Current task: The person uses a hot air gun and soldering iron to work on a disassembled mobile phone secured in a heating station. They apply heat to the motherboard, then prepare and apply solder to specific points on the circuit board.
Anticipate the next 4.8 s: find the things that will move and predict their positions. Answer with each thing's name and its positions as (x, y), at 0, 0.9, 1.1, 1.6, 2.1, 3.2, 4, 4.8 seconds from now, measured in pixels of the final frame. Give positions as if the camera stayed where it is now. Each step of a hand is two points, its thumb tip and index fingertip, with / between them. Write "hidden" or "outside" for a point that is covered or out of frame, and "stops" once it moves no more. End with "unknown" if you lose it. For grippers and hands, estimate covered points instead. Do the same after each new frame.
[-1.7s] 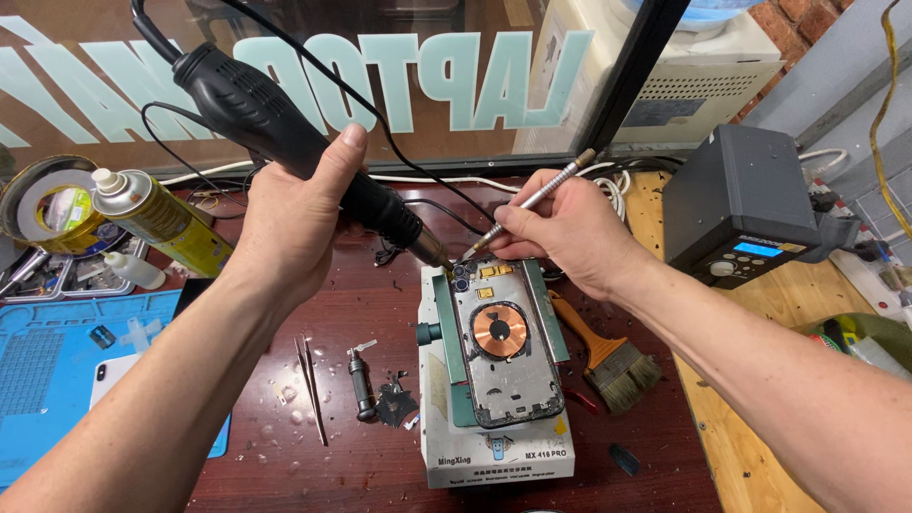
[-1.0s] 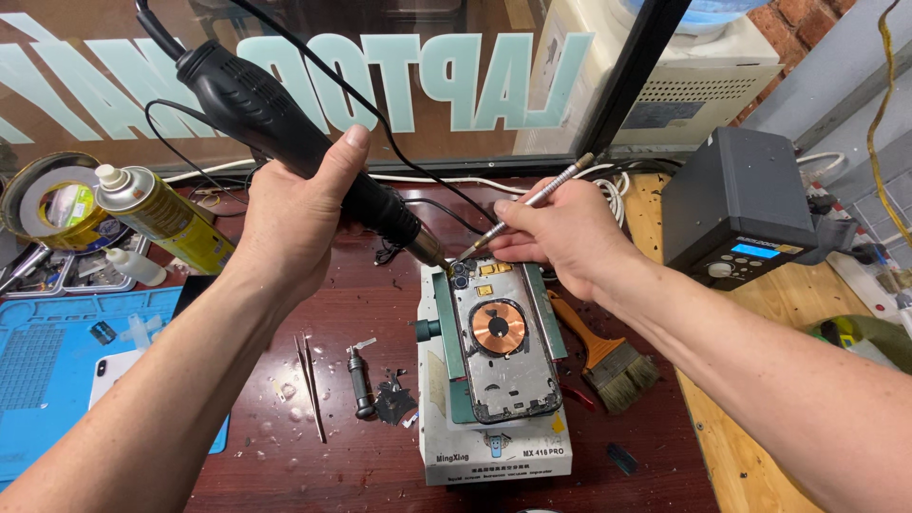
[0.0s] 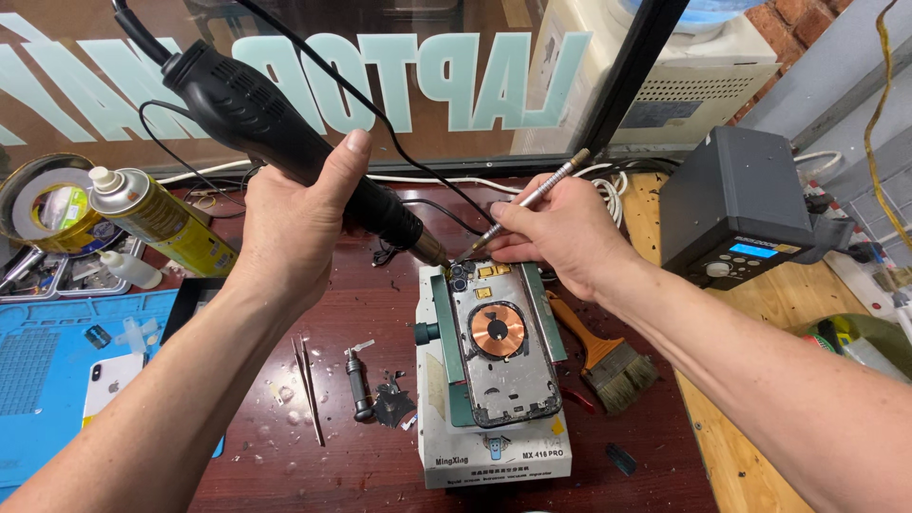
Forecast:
black hot air gun: (292, 145) (248, 153) (248, 154) (283, 152) (287, 152) (264, 154) (288, 151) (293, 148)
left hand: (357, 138)/(353, 167) (315, 147)/(309, 183) (299, 134)/(309, 163) (340, 141)/(343, 173) (347, 138)/(345, 171) (311, 131)/(321, 156) (346, 140)/(342, 169) (357, 150)/(349, 179)
right hand: (499, 210)/(508, 216) (504, 200)/(506, 205) (504, 202)/(508, 209) (494, 205)/(505, 210) (493, 206)/(500, 209) (503, 200)/(503, 207) (496, 204)/(502, 206) (488, 208)/(487, 216)

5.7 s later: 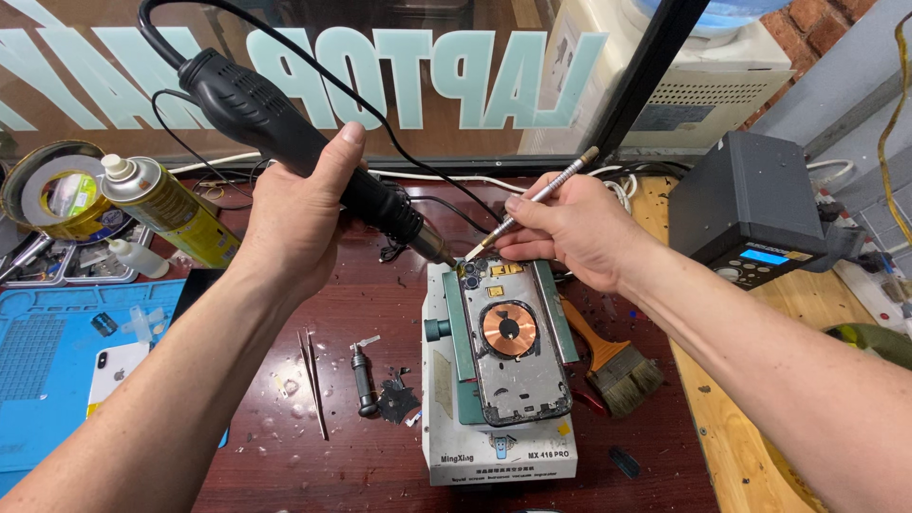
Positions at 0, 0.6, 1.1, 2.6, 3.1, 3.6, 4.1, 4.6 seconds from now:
black hot air gun: (301, 148) (314, 144) (289, 140) (291, 181) (258, 199) (340, 163) (350, 148) (349, 150)
silver precision knife: (532, 204) (519, 198) (515, 204) (522, 348) (527, 305) (533, 346) stops
left hand: (353, 130)/(351, 153) (365, 131)/(364, 158) (347, 132)/(342, 163) (356, 173)/(342, 202) (316, 180)/(314, 205) (393, 148)/(385, 176) (407, 140)/(402, 161) (400, 141)/(389, 164)
right hand: (514, 202)/(514, 208) (499, 200)/(505, 206) (495, 204)/(495, 212) (507, 351)/(489, 333) (529, 316)/(507, 263) (535, 364)/(527, 330) (528, 363)/(522, 331) (528, 359)/(521, 330)

